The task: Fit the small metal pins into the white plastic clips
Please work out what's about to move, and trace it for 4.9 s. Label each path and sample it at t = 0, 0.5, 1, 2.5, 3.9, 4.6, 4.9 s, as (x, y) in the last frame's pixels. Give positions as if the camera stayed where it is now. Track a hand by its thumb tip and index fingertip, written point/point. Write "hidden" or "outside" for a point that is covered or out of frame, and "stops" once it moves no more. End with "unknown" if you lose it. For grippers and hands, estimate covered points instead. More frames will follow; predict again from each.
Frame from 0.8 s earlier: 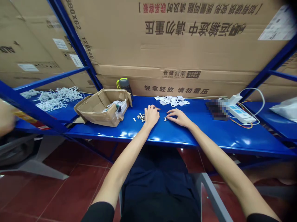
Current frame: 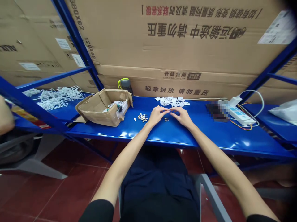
right hand: (171, 113)/(169, 111) (171, 112)/(169, 113) (180, 113)/(180, 113) (172, 113)/(173, 113) (172, 113)/(169, 113) (169, 114)/(167, 115) (169, 114)/(167, 114)

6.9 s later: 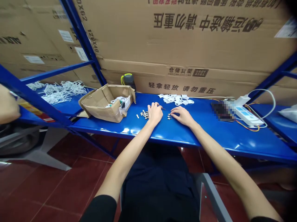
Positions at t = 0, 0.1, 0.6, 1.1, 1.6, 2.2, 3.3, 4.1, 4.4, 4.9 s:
tiny white clip: hidden hidden hidden hidden hidden hidden (176, 107) (184, 111) stops
right hand: (171, 114)/(170, 116) (171, 114)/(170, 116) (171, 114)/(169, 115) (171, 114)/(170, 115) (171, 114)/(170, 115) (171, 114)/(170, 116) (177, 109)/(175, 109) (187, 111)/(185, 112) (184, 111)/(182, 111) (187, 113)/(183, 111)

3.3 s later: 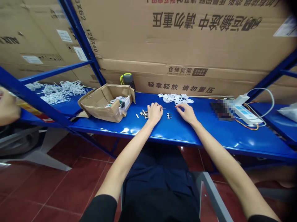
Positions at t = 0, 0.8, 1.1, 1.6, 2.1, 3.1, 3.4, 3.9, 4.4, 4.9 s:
small metal pin: (164, 109) (164, 107) (165, 106) (166, 106) (167, 107) (171, 109) stops
tiny white clip: (176, 107) (184, 111) (183, 111) (184, 111) (180, 109) (173, 109) stops
left hand: (161, 108)/(162, 109) (161, 107)/(161, 108) (162, 106)/(163, 107) (163, 106)/(164, 108) (164, 106)/(165, 108) (169, 109)/(169, 110) stops
right hand: (177, 108)/(175, 108) (186, 111)/(185, 111) (183, 111)/(182, 110) (186, 112)/(183, 110) (180, 110)/(179, 110) (173, 111)/(174, 110) stops

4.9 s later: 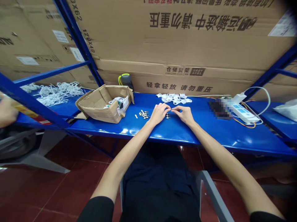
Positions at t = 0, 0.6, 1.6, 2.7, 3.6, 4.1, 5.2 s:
left hand: (170, 109)/(170, 110) (169, 108)/(169, 109) (169, 108)/(169, 110) (170, 108)/(169, 109) (169, 108)/(168, 110) (167, 110)/(166, 112) (162, 110)/(166, 110)

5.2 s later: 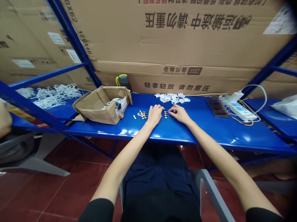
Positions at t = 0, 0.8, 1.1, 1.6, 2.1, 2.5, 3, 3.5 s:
left hand: (160, 110)/(164, 110) (159, 119)/(161, 116) (161, 122)/(162, 117) (164, 124)/(161, 115) (169, 127)/(161, 115) (170, 128)/(162, 115) (168, 127)/(161, 116) (162, 124)/(161, 120)
right hand: (169, 112)/(167, 113) (173, 117)/(170, 112) (173, 121)/(171, 114) unknown

